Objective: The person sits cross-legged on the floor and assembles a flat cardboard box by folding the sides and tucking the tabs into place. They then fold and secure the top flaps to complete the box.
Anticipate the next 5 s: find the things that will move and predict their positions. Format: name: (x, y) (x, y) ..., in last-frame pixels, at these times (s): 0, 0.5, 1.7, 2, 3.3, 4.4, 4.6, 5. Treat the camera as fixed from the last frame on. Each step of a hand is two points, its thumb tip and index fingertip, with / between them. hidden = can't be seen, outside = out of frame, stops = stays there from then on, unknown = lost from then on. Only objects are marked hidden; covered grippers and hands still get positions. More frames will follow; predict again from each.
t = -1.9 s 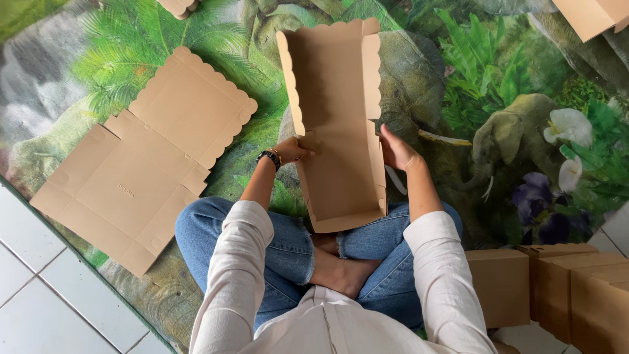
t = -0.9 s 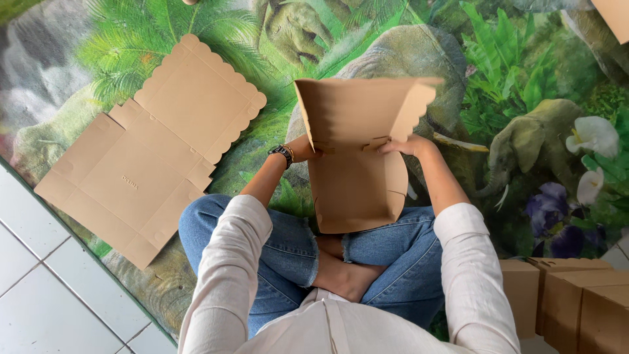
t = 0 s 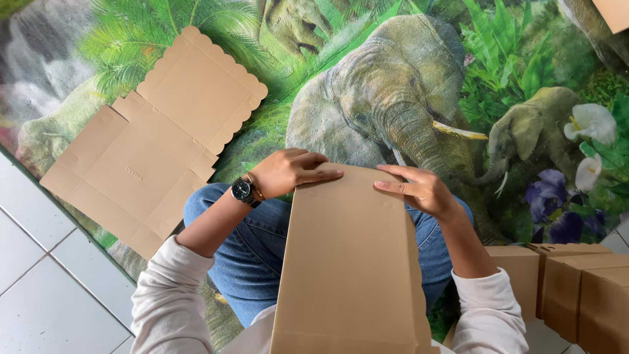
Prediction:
brown cardboard box with scalloped lid: (349, 246) (345, 275) (345, 272) (345, 271) (346, 274) (358, 184) (353, 126) (348, 131)
left hand: (321, 178)/(339, 174) (318, 223)/(333, 223) (331, 217)/(330, 198) (333, 211)/(332, 202) (334, 202)/(332, 198) (319, 153)/(327, 127) (322, 123)/(319, 118) (324, 131)/(317, 132)
right hand: (392, 191)/(378, 187) (378, 233)/(364, 234) (352, 221)/(355, 201) (350, 219)/(353, 206) (356, 207)/(357, 202) (388, 154)/(383, 139) (381, 128)/(378, 122) (373, 139)/(374, 132)

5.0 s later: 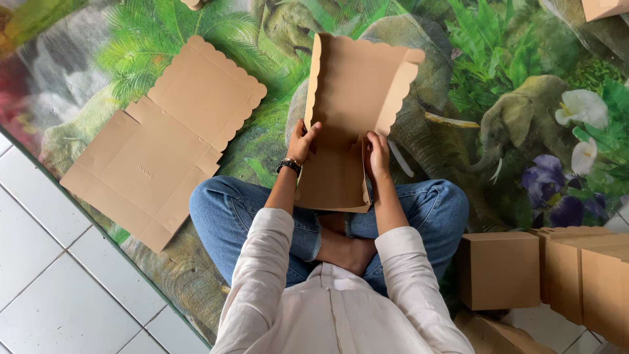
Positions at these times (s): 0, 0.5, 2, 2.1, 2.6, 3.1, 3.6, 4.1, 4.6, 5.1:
left hand: (322, 126)/(316, 128) (320, 123)/(314, 133) (359, 142)/(355, 142) (359, 149)/(355, 148) (361, 154)/(359, 152) (360, 155)/(359, 153) (361, 155)/(361, 144) (362, 155)/(363, 144) (360, 156)/(360, 150) (360, 153)/(359, 149)
right hand: (370, 133)/(371, 127) (373, 128)/(372, 130) (367, 150)/(367, 154) (368, 150)/(367, 152) (365, 151)/(365, 152) (361, 149)/(361, 150) (360, 151)/(363, 155) (363, 148)/(364, 152) stops

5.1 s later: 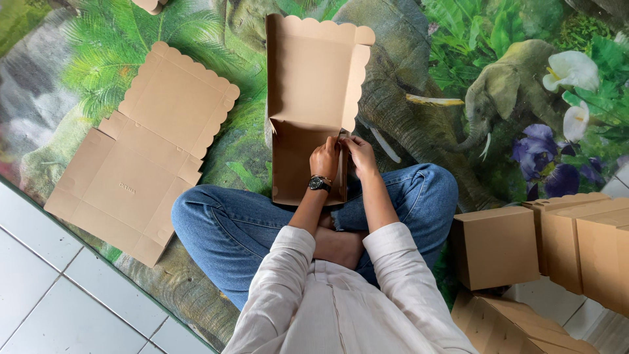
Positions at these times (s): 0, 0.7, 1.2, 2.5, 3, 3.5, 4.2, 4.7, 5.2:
left hand: (337, 145)/(335, 141) (340, 146)/(337, 136) (339, 135)/(338, 138) (342, 139)/(341, 140) (342, 138)/(342, 139) (341, 140)/(344, 146) (281, 145)/(264, 134) (279, 142)/(280, 139) (274, 142)/(279, 144)
right hand: (339, 138)/(341, 140) (339, 138)/(341, 140) (344, 139)/(344, 142) (347, 140)/(347, 141) (344, 141)/(345, 140) (343, 141)/(346, 141) (344, 139)/(347, 146) (280, 123)/(285, 123) (285, 141)/(290, 140)

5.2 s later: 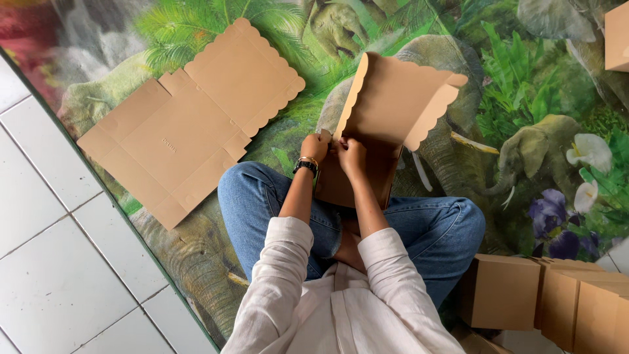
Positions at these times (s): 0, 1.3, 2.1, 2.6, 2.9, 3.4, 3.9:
brown cardboard box with scalloped lid: (375, 130) (379, 114) (385, 150) (385, 156) (385, 158) (379, 156) (377, 155)
left hand: (325, 139)/(327, 143) (336, 138)/(331, 148) (350, 169)/(343, 176) (349, 172)/(341, 178) (346, 172)/(338, 178) (336, 168)/(329, 171) (336, 168)/(328, 174)
right hand: (336, 142)/(339, 142) (340, 140)/(342, 137) (355, 168)/(356, 166) (351, 171)/(351, 171) (349, 172)/(350, 173) (342, 167)/(346, 158) (341, 165)/(343, 170)

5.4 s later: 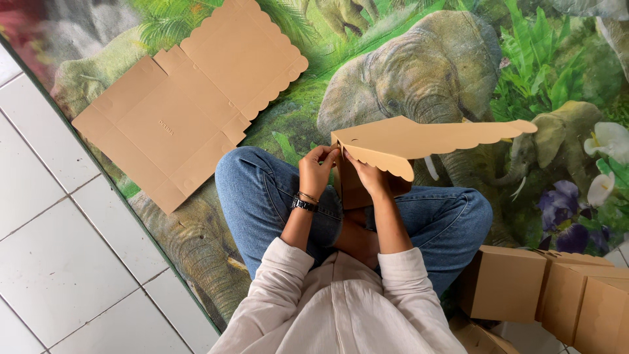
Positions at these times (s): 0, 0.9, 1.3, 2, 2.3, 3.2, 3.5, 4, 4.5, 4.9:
brown cardboard box with scalloped lid: (385, 152) (380, 144) (379, 142) (381, 126) (379, 132) (386, 135) (385, 146) (385, 152) (382, 150) (401, 135)
left hand: (337, 150)/(335, 153) (335, 148)/(333, 147) (335, 145)/(334, 146) (337, 149)/(336, 149) (335, 148)/(334, 149) (333, 158)/(335, 144) (352, 173)/(360, 158) (373, 179)/(368, 171) (359, 185)/(364, 172) (368, 166)/(347, 147)
right hand: (346, 150)/(353, 138) (339, 146)/(348, 136) (342, 146)/(349, 136) (341, 145)/(343, 148) (338, 148)/(336, 148) (345, 158)/(352, 155) (362, 171)/(367, 166) (371, 186)/(375, 183) (369, 187)/(373, 188) (373, 170)/(375, 166)

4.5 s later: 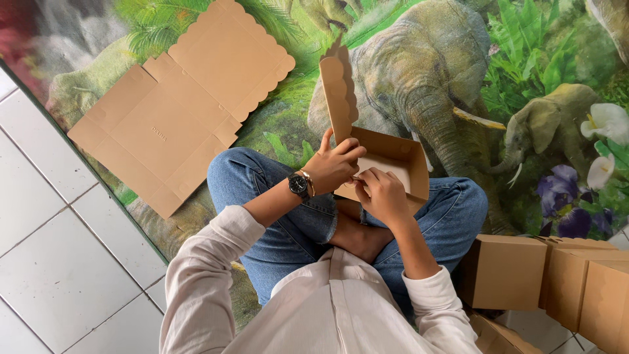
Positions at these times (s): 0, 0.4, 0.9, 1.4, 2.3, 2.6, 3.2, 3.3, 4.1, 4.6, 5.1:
brown cardboard box with scalloped lid: (369, 143) (385, 126) (379, 114) (375, 138) (371, 139) (366, 138) (359, 140) (354, 140) (373, 104) (370, 119) (374, 150)
left hand: (348, 180)/(352, 166) (354, 159)/(332, 142) (328, 139)/(322, 109) (336, 152)/(334, 127) (327, 144)/(333, 130) (323, 139)/(322, 143) (313, 138)/(309, 137) (314, 141)/(307, 141) (331, 119)/(322, 123) (341, 133)/(324, 108) (321, 133)/(338, 117)
right hand: (357, 181)/(361, 181) (359, 163)/(361, 159) (332, 154)/(325, 139) (331, 140)/(331, 138) (327, 139)/(329, 138) (323, 139)/(324, 138) (312, 149)/(314, 148) (316, 153)/(317, 148) (403, 124)/(409, 121) (401, 126)/(407, 131) (431, 155)/(456, 139)

